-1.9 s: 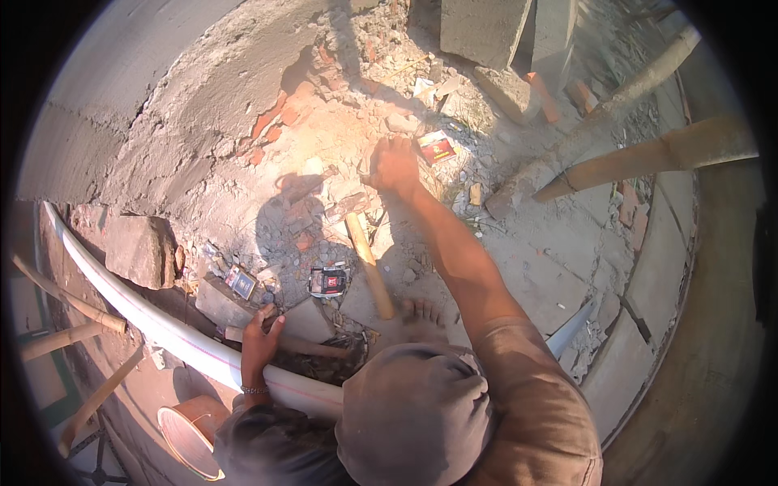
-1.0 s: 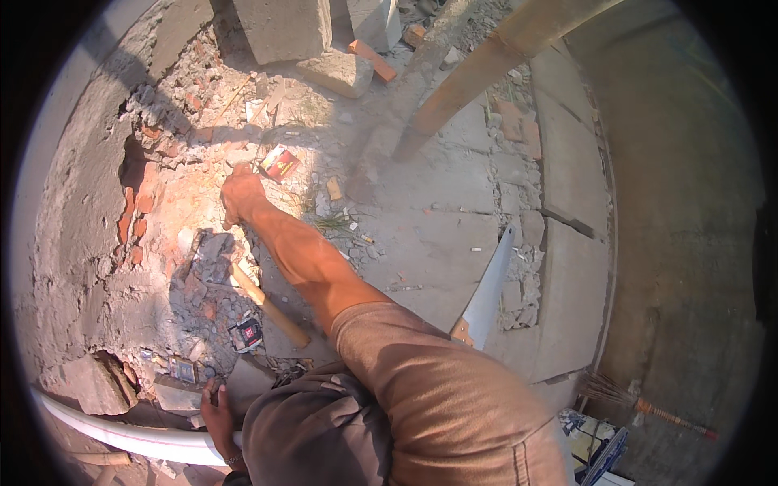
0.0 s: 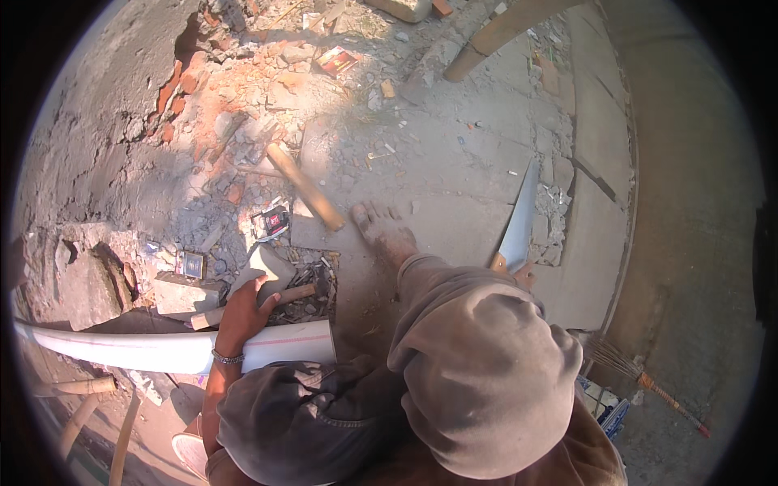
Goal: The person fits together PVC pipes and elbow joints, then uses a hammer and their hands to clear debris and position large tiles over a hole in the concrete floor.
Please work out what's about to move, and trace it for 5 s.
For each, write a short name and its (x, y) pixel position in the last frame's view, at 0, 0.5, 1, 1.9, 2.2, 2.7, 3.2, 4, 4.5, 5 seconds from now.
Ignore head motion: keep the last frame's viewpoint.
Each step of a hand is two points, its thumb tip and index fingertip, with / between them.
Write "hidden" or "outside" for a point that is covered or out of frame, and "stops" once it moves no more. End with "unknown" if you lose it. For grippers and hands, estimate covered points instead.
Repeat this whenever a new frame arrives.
hand saw with orange handle: (517, 225) (509, 337) hidden hidden hidden hidden hidden hidden hidden hidden
small grey concrete chunk: hidden hidden hidden (554, 170) (554, 170) (554, 170) (544, 169) (540, 79) stops
left hand: (275, 297)/(262, 278) (282, 308)/(259, 292) (300, 243)/(285, 223) (504, 146)/(504, 134) (515, 152)/(513, 133) (513, 137)/(508, 132) (512, 145)/(509, 137) (519, 147)/(517, 123) stops
right hand: (485, 271)/(529, 261) (507, 288)/(531, 286) (532, 202)/(540, 198) (508, 138)/(508, 143) (517, 143)/(518, 148) (515, 138)/(515, 141) (532, 168)/(548, 176) (556, 146)/(578, 154) (551, 160)/(571, 164) (553, 173)/(573, 160)

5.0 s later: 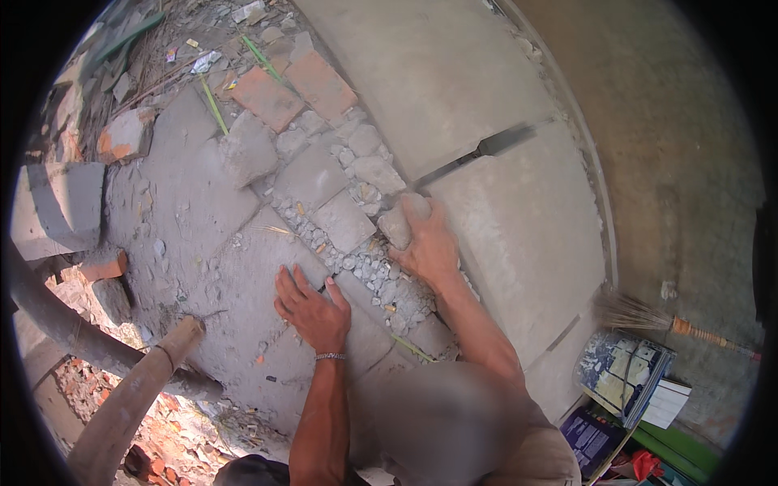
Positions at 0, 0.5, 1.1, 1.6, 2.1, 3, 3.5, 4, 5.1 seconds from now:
large grey concrete chunk: (404, 221) (305, 125) (270, 96) (244, 77) stops
left hand: (326, 281)/(294, 267) (327, 278)/(293, 263) (328, 276)/(296, 262) (328, 275)/(297, 262) (320, 275)/(300, 262) (324, 307)/(304, 284) (331, 305)/(312, 281) (326, 308)/(308, 283) (301, 279)/(293, 283)
right hand: (393, 250)/(407, 194) (346, 68)/(390, 20) (400, 224)/(419, 211) (403, 244)/(414, 225) (364, 279)/(383, 247) (382, 278)/(399, 250) (359, 248)/(387, 205) (375, 232)/(387, 221) (302, 278)/(310, 274)

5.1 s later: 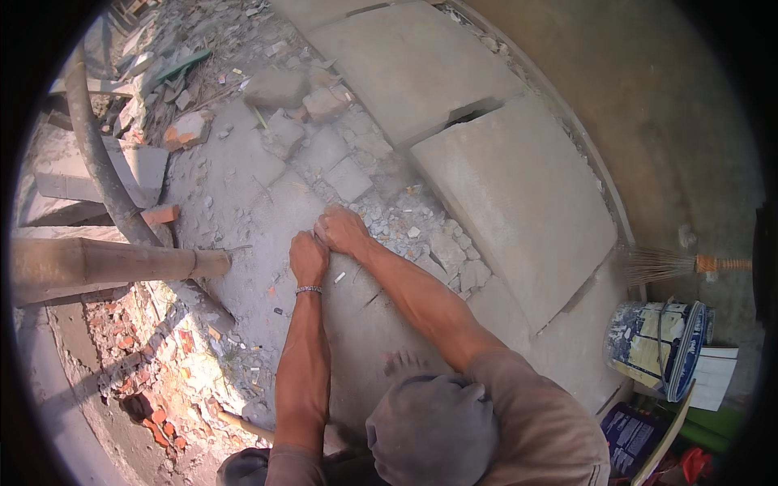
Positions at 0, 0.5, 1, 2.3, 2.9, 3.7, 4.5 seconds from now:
left hand: (320, 234)/(315, 240) (334, 241)/(322, 246) (331, 240)/(321, 241) (217, 265)/(176, 251) (217, 268)/(188, 261) stops
right hand: (319, 226)/(327, 227) (356, 233)/(356, 225) (363, 226)/(370, 217) (356, 203)/(380, 204) (380, 208)/(395, 202) (383, 208)/(400, 203) (372, 208)/(386, 207)

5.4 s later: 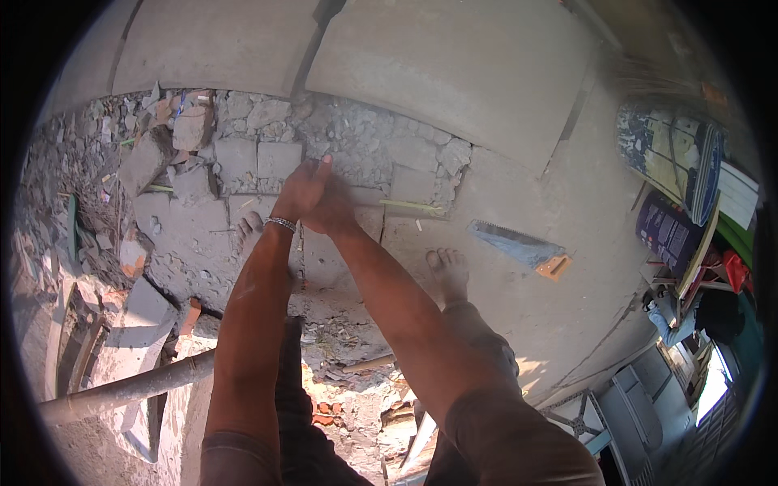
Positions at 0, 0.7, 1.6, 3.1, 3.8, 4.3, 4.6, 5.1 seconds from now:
rectangular concrete slab: (340, 261) (340, 261) (340, 261) (340, 261) (340, 261) (333, 259) (333, 273) (337, 303)
left hand: (327, 170)/(317, 171) (323, 185)/(333, 181) (323, 180)/(331, 182) (342, 182)/(329, 182) (332, 177)/(323, 181) (327, 176)/(321, 175) (333, 194)/(319, 197) (317, 310)/(306, 313)
right hand: (301, 207)/(311, 184) (288, 196)/(297, 170) (447, 253)/(448, 253) (342, 197)/(349, 188) (339, 188)/(343, 181) (338, 189)/(341, 188) (341, 202)/(347, 201) (346, 318)/(353, 313)

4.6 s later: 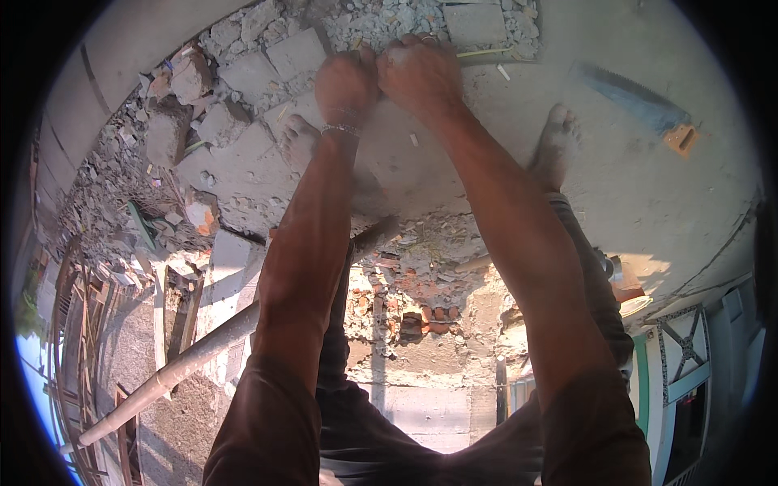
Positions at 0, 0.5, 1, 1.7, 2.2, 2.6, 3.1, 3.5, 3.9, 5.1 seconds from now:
rectangular concrete slab: (407, 152) (410, 200) (398, 248) (421, 278) (119, 266) (112, 208) (128, 204) (128, 204) (128, 204) hidden
left hand: (376, 60)/(361, 70) (371, 203)/(360, 211) (372, 231)/(371, 232) (386, 268)/(397, 255) (135, 299)/(157, 272) (114, 233)/(138, 216) (231, 235)/(258, 209) (414, 286)/(428, 263) (421, 143)/(433, 132) (359, 60)/(372, 50)
right hand: (385, 63)/(396, 61) (417, 207)/(428, 198) (431, 269)/(448, 262) (479, 283)/(456, 275) (94, 270)/(155, 211) (72, 219)/(100, 179) (575, 69)/(588, 61) (661, 100)/(659, 71) (454, 45)/(445, 15) (363, 47)/(343, 36)

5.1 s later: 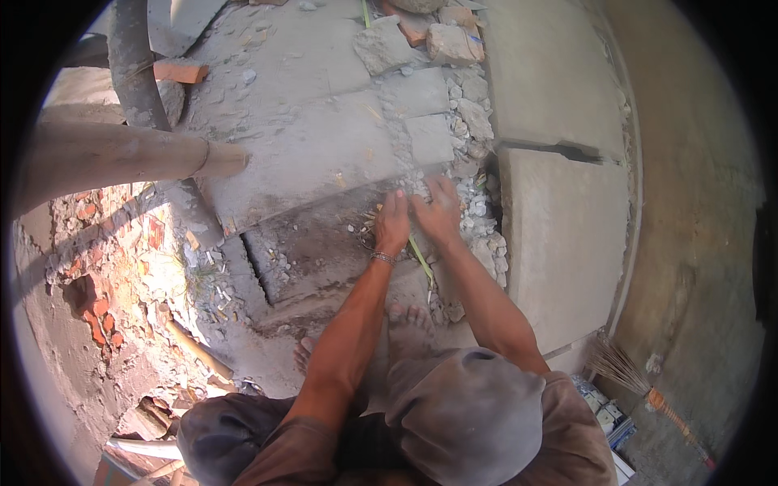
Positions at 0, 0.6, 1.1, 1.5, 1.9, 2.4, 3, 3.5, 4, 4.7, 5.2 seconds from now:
left hand: (402, 192)/(402, 199) (401, 207)/(402, 219) (289, 64)/(279, 61) (411, 205)/(380, 193) (419, 199)/(400, 204) (413, 204)/(396, 205) (414, 201)/(400, 203) (435, 196)/(412, 201) (428, 168)/(428, 188) (356, 100)/(323, 94) (401, 223)/(377, 206)
right hand: (416, 197)/(426, 180) (404, 208)/(412, 207) (415, 29)/(431, 19) (419, 207)/(455, 183) (428, 202)/(457, 185) (427, 196)/(453, 184) (431, 191)/(453, 179) (446, 194)/(462, 182) (469, 165)/(464, 161) (398, 147)/(435, 125) (446, 121)/(454, 133)

